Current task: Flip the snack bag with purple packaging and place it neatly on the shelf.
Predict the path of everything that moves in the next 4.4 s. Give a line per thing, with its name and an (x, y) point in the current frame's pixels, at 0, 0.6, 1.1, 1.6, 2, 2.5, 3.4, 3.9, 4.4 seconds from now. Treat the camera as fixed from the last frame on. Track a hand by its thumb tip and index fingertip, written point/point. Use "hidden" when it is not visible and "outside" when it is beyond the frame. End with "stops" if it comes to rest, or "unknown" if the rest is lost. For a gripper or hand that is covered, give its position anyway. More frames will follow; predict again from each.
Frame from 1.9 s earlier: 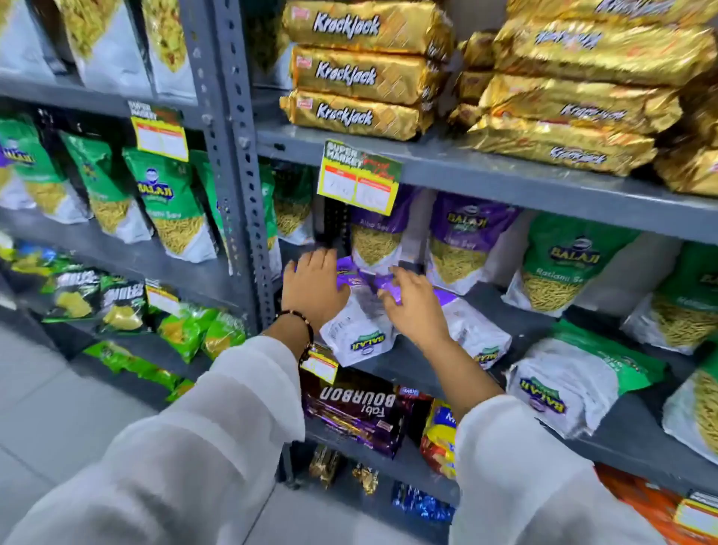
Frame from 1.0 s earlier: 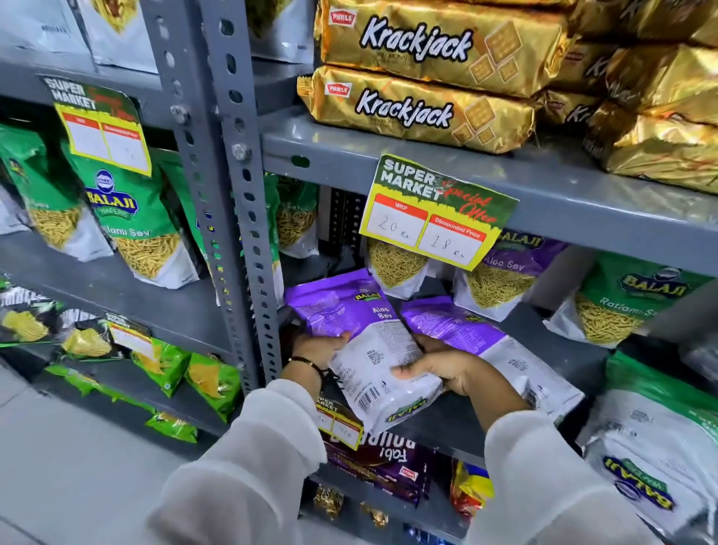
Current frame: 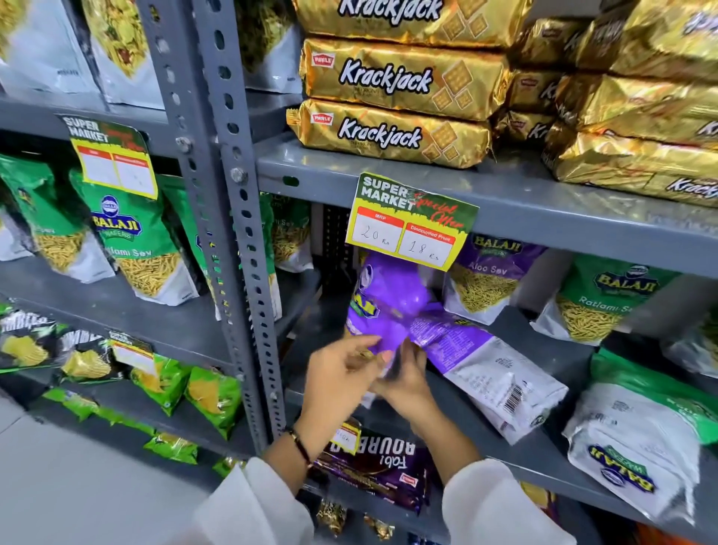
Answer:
purple Balaji Aloo Sev bag: (379, 311) (369, 309) stops
purple Balaji Aloo Sev bag: (487, 371) (487, 371) (487, 371) (471, 371) (490, 371) (521, 337) (527, 340) (511, 330) (503, 331)
left hand: (378, 348)/(378, 337) (331, 289)/(337, 284) (401, 308)/(393, 312) (461, 355)/(427, 350) (473, 336)/(471, 337) (489, 334)/(498, 319) (495, 323)/(490, 313) (476, 323)/(463, 306) (511, 346)/(505, 360)
right hand: (355, 377)/(383, 336) (390, 356)/(397, 340) (420, 356)/(422, 339) (499, 376)/(500, 341) (513, 380)/(516, 357) (510, 394)/(547, 358) (545, 378)/(543, 362) (538, 373)/(538, 364) (542, 373)/(551, 362)

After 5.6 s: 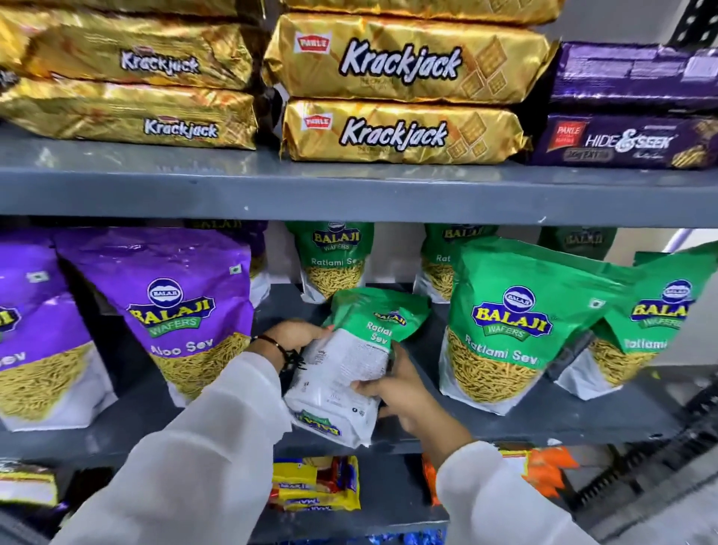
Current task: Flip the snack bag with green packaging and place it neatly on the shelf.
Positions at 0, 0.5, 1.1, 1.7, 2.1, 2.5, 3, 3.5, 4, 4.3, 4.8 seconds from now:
green Balaji Ratlami Sev bag: (350, 362) (347, 323) (344, 327) (351, 319) (351, 317) (344, 321) stops
green Balaji Ratlami Sev bag: (639, 324) (639, 324) (639, 324) (639, 324) (639, 324) (639, 324) (639, 324) (639, 324) (635, 312) (638, 319) (659, 325)
left hand: (339, 329)/(332, 341) (311, 342)/(314, 320) (336, 351)/(316, 329) (310, 294)/(288, 271) (316, 309)/(289, 283) (325, 326)/(313, 322) (497, 357)/(495, 339) (621, 361)/(595, 331) (604, 341)/(581, 322) (601, 343)/(588, 325) (611, 346)/(597, 327)
right hand: (353, 386)/(374, 341) (369, 374)/(376, 313) (330, 421)/(363, 342) (388, 346)/(381, 330) (390, 340)/(382, 323) (409, 366)/(407, 355) (580, 377)/(590, 345) (663, 381)/(673, 344) (643, 353)/(638, 319) (646, 361)/(645, 331) (663, 366)/(665, 336)

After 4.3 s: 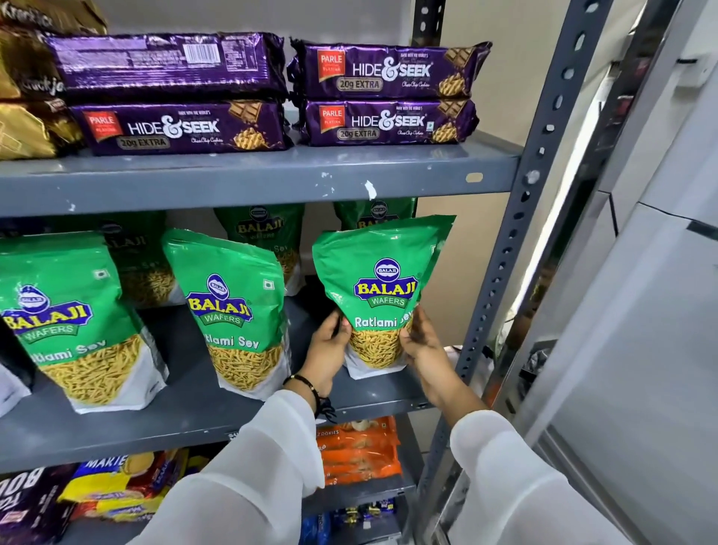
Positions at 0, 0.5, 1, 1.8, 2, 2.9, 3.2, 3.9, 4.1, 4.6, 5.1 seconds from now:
green Balaji Ratlami Sev bag: (67, 324) (67, 324) (67, 324) (67, 324) (67, 324) (67, 324) (67, 324) (67, 324) (67, 324) (67, 324) (91, 328)
green Balaji Ratlami Sev bag: (231, 315) (231, 315) (231, 315) (231, 315) (231, 315) (248, 312) stops
green Balaji Ratlami Sev bag: (381, 296) (391, 299) (389, 298) (402, 300) stops
left hand: (350, 322)/(352, 305) (357, 324)/(359, 307) (356, 323)/(359, 306) (185, 350)/(192, 346) (194, 349)/(188, 316) (205, 397)/(206, 332) (204, 402)/(201, 336) (149, 352)/(153, 327) (62, 348)/(63, 331) (10, 377)/(11, 332) (37, 413)/(60, 348)
right hand: (400, 335)/(411, 307) (406, 339)/(420, 309) (402, 338)/(420, 311) (307, 365)/(306, 344) (300, 372)/(295, 345) (293, 394)/(291, 338) (291, 400)/(293, 341) (319, 336)/(311, 325) (281, 332)/(269, 325) (128, 371)/(140, 339) (144, 395)/(152, 340)

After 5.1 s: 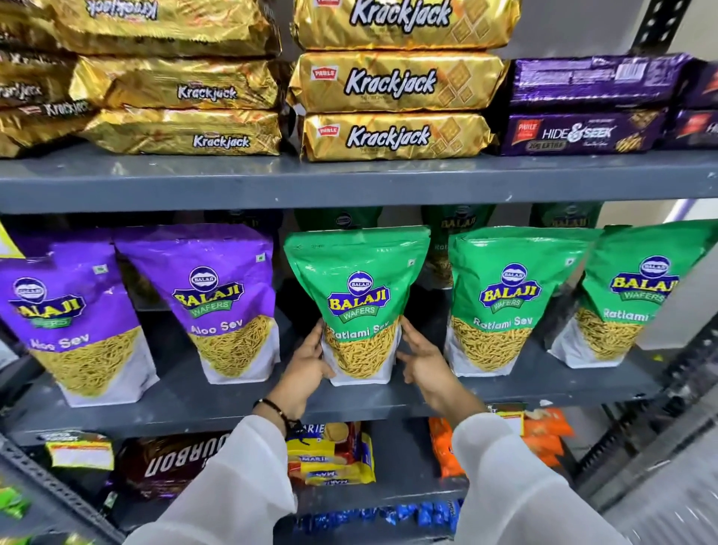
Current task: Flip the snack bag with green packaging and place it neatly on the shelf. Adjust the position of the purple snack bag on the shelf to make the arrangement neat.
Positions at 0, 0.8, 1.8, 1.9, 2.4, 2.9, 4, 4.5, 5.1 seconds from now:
left hand: (329, 376)/(325, 322) (335, 381)/(327, 322) (206, 366)/(196, 335) (185, 371)/(172, 332) (186, 365)/(187, 307) (180, 382)/(195, 322) (177, 380)/(181, 320) (34, 359)/(8, 332) (22, 396)/(27, 337)
right hand: (407, 367)/(401, 320) (408, 376)/(402, 320) (310, 365)/(305, 339) (295, 365)/(292, 333) (272, 352)/(271, 314) (261, 380)/(269, 325) (264, 383)/(277, 327) (162, 389)/(153, 350) (134, 399)/(127, 334)

